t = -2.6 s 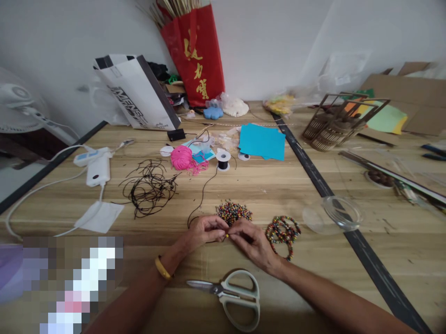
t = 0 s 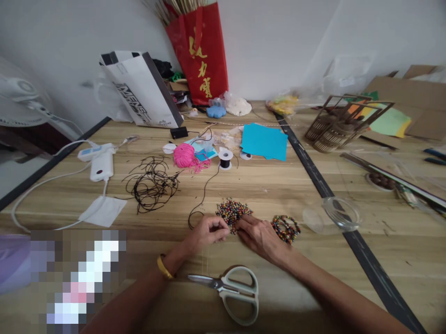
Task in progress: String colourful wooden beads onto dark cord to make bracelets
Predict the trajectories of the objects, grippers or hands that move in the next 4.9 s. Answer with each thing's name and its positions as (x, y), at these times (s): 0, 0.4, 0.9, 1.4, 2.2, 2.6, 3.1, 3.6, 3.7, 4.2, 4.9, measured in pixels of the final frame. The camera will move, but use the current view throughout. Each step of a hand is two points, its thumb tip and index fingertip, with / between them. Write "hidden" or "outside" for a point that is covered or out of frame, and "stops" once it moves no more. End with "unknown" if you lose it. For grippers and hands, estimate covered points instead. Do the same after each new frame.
right hand: (241, 230)/(238, 234) (238, 229)/(236, 232) (236, 231)/(236, 233) (235, 231)/(233, 232) (235, 232)/(232, 232) (235, 232)/(232, 233) (235, 233)/(232, 234) (234, 233)/(232, 236) (234, 234)/(233, 235) (234, 235)/(233, 235) (232, 238)/(233, 238)

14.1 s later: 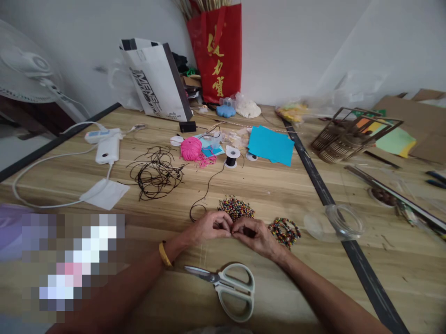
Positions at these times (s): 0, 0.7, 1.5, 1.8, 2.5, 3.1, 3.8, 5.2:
left hand: (232, 237)/(231, 229) (233, 227)/(232, 227) (232, 227)/(228, 228) (232, 226)/(228, 227) (232, 226)/(227, 227) (232, 230)/(229, 232) stops
right hand: (233, 235)/(233, 235) (237, 234)/(235, 236) (237, 226)/(234, 229) (236, 230)/(229, 230) stops

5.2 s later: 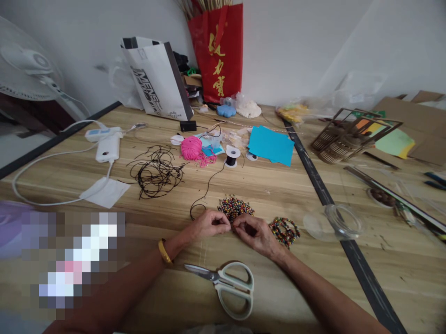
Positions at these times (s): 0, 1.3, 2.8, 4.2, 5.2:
right hand: (236, 229)/(234, 230) (236, 230)/(234, 231) (234, 234)/(232, 235) (246, 212)/(243, 213) (242, 237)/(240, 243)

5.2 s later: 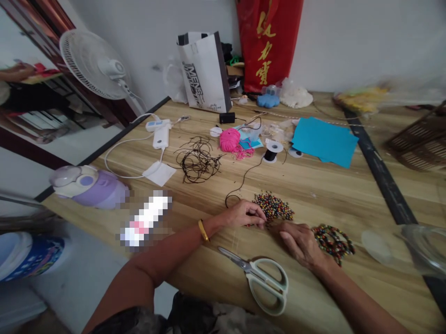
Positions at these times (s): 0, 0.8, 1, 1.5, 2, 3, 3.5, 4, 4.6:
thin cord strung with beads: (252, 225) (250, 222) (249, 223) (249, 222) (243, 215) (247, 224) (247, 226) (246, 224) hidden
left hand: (268, 223)/(267, 224) (265, 222)/(264, 219) (266, 223)/(261, 217) (267, 224)/(263, 224) (260, 210)/(256, 211) (264, 219)/(259, 219) (265, 221)/(259, 223) (262, 219)/(258, 220) (258, 203)/(258, 207)
right hand: (281, 235)/(276, 241) (272, 220)/(271, 222) (266, 219)/(267, 226) (269, 219)/(269, 228) (281, 221)/(277, 223) (297, 245)/(293, 251) (259, 190)/(256, 192) (265, 180)/(259, 179) (278, 204)/(278, 182)

